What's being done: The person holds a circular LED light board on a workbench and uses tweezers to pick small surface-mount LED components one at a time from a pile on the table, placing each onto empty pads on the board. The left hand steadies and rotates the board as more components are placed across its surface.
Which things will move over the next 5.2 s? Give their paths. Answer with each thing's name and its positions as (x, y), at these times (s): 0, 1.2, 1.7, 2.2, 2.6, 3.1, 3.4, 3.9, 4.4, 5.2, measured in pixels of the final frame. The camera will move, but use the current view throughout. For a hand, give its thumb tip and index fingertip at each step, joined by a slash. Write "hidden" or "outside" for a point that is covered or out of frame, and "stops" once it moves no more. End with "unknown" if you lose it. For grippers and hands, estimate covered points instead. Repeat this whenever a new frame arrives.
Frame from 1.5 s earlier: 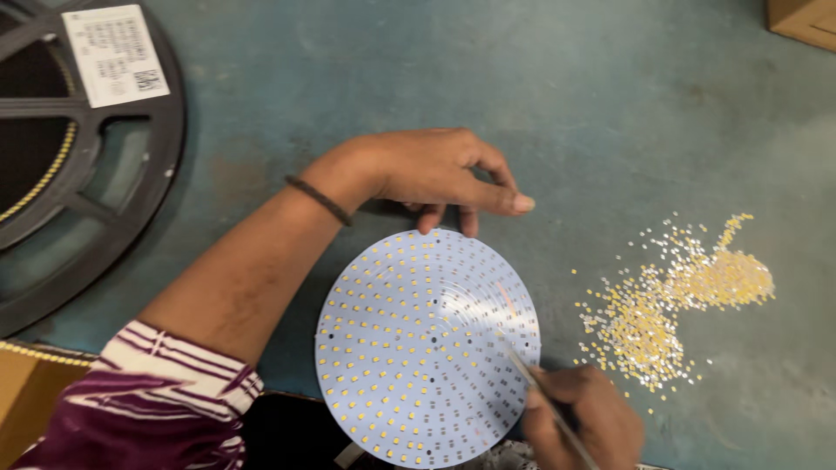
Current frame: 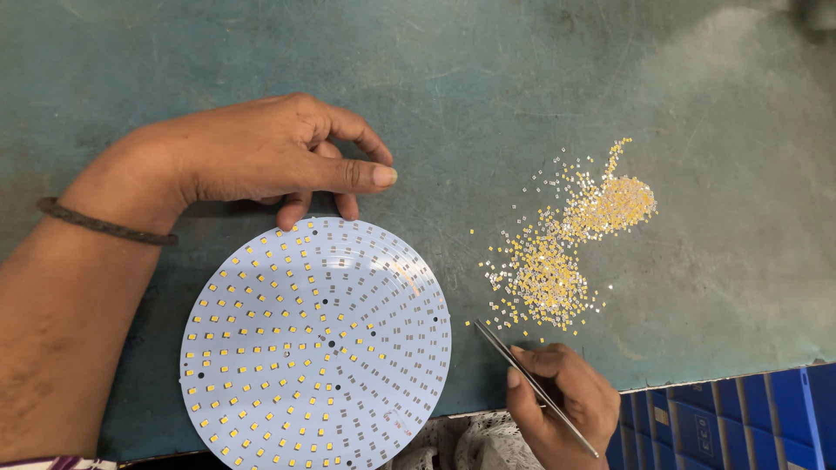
metal tweezers: (537, 388) (488, 388) (547, 380) (555, 378) (506, 397) (573, 353) (562, 363) (557, 371) (533, 393) (582, 361)
right hand: (512, 364)/(528, 363) (460, 388)/(472, 373) (518, 365)/(529, 359) (527, 364)/(541, 357) (480, 397)/(494, 384) (545, 337)/(551, 329) (537, 349)/(549, 340) (526, 363)/(540, 349) (503, 389)/(522, 381) (549, 344)/(558, 337)

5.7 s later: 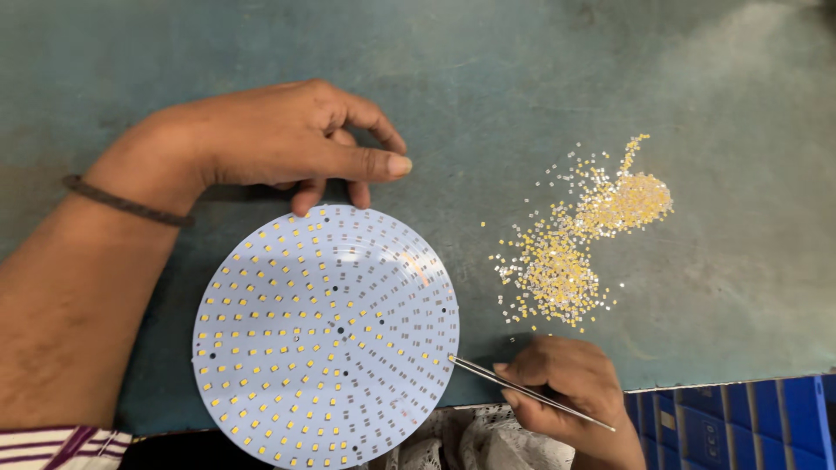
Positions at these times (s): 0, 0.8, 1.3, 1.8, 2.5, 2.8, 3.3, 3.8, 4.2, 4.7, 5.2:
metal tweezers: (533, 393) (593, 362) (585, 363) (505, 399) (512, 400) (593, 371) (584, 371) (471, 399) (451, 398) (571, 366) (570, 374)
right hand: (505, 392)/(519, 381) (564, 342)/(571, 334) (552, 344)/(562, 335) (474, 385)/(493, 377) (482, 390)/(502, 384) (567, 349)/(577, 344) (558, 349)/(573, 349) (449, 388)/(463, 381) (427, 387)/(439, 371) (551, 342)/(559, 337) (547, 347)/(560, 342)

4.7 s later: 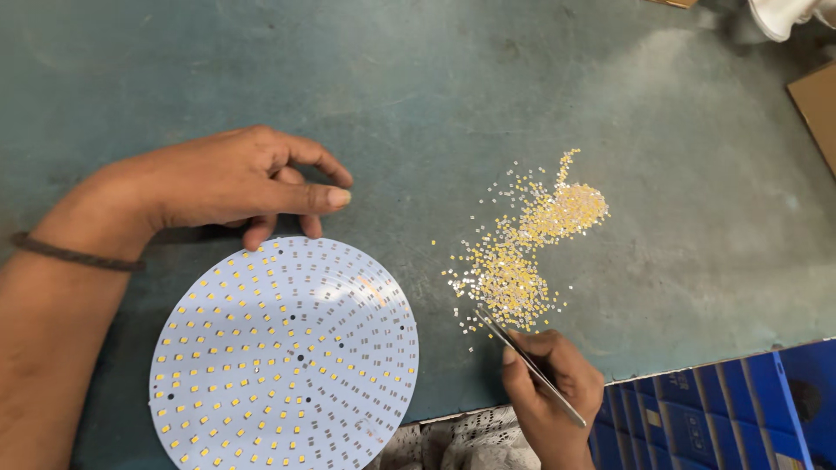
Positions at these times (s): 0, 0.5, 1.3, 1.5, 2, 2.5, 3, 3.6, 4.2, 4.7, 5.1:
metal tweezers: (532, 368) (531, 376) (418, 418) (461, 416) (509, 352) (507, 356) (429, 412) (402, 419) (582, 357) (518, 385) (501, 391)
left hand: (349, 203)/(345, 194) (347, 203)/(343, 192) (352, 197)/(351, 197) (353, 201)/(343, 192) (349, 203)/(345, 194) (348, 206)/(346, 190) (332, 197)/(331, 194) (322, 189)/(305, 178) (308, 195)/(294, 186) (304, 195)/(282, 194) (305, 197)/(283, 194)
right hand: (511, 348)/(519, 342) (508, 353)/(519, 346) (400, 405)/(419, 400) (432, 401)/(445, 389) (488, 336)/(500, 327) (484, 343)/(497, 334) (413, 403)/(428, 396) (379, 402)/(394, 399) (562, 323)/(569, 326) (489, 366)/(503, 365) (474, 379)/(494, 372)

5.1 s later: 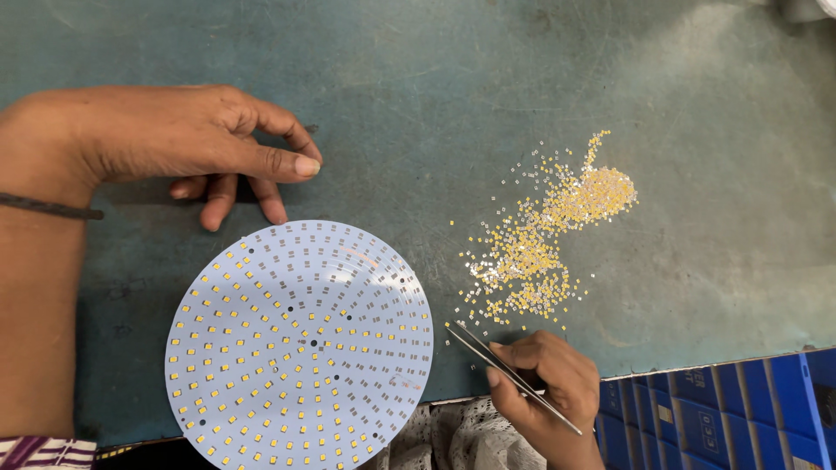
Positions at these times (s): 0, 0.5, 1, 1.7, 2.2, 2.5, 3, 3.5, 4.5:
metal tweezers: (516, 379) (515, 377) (506, 398) (429, 421) (517, 354) (523, 354) (513, 350) (512, 353) (517, 359)
left hand: (324, 171)/(301, 168) (327, 173)/(303, 169) (322, 170)/(322, 169) (326, 168)/(323, 169) (328, 173)/(306, 169) (331, 173)/(306, 172) (332, 174)/(307, 175) (334, 172)/(308, 174) (330, 174)/(316, 173)
right hand: (489, 364)/(510, 359) (487, 364)/(510, 356) (483, 375)/(496, 373) (417, 411)/(431, 401) (498, 338)/(510, 329) (500, 333)/(512, 322) (492, 336)/(506, 324) (491, 337)/(505, 329) (493, 343)/(505, 338)

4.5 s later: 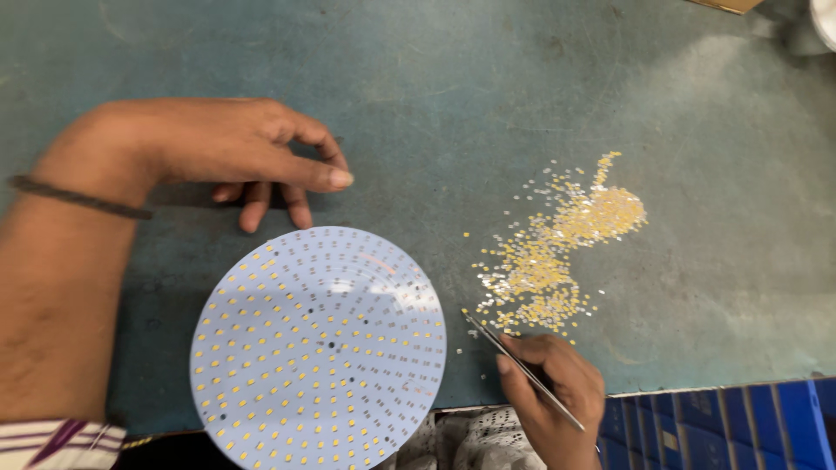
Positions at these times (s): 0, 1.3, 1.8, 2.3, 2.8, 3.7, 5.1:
metal tweezers: (525, 372) (559, 379) (542, 371) (466, 399) (459, 405) (469, 377) (553, 371)
right hand: (502, 355)/(514, 351) (530, 355)/(537, 346) (518, 354)/(529, 345) (437, 394)/(451, 380) (430, 401)/(446, 390) (440, 381)/(450, 361) (522, 359)/(537, 351)

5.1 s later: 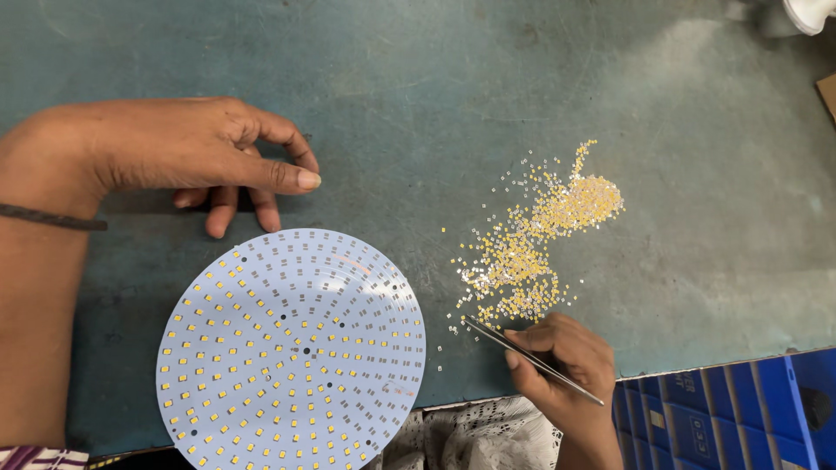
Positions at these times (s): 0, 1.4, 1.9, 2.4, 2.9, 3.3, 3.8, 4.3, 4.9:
metal tweezers: (536, 362) (509, 368) (529, 348) (526, 353) (488, 359) (499, 345) (490, 346) (556, 400) (555, 366)
left hand: (327, 185)/(299, 180) (329, 182)/(319, 183) (329, 185)/(302, 180) (328, 188)/(311, 183) (335, 186)/(316, 185) (336, 186)/(317, 181) (333, 186)/(315, 181) (325, 189)/(300, 180) (325, 191)/(300, 179)
right hand: (505, 351)/(520, 342) (475, 365)/(487, 352) (502, 341)/(515, 328) (496, 345)/(509, 335) (460, 366)/(466, 345) (475, 360)/(485, 341) (473, 360)/(474, 341) (530, 391)/(543, 388) (530, 362)/(537, 350)

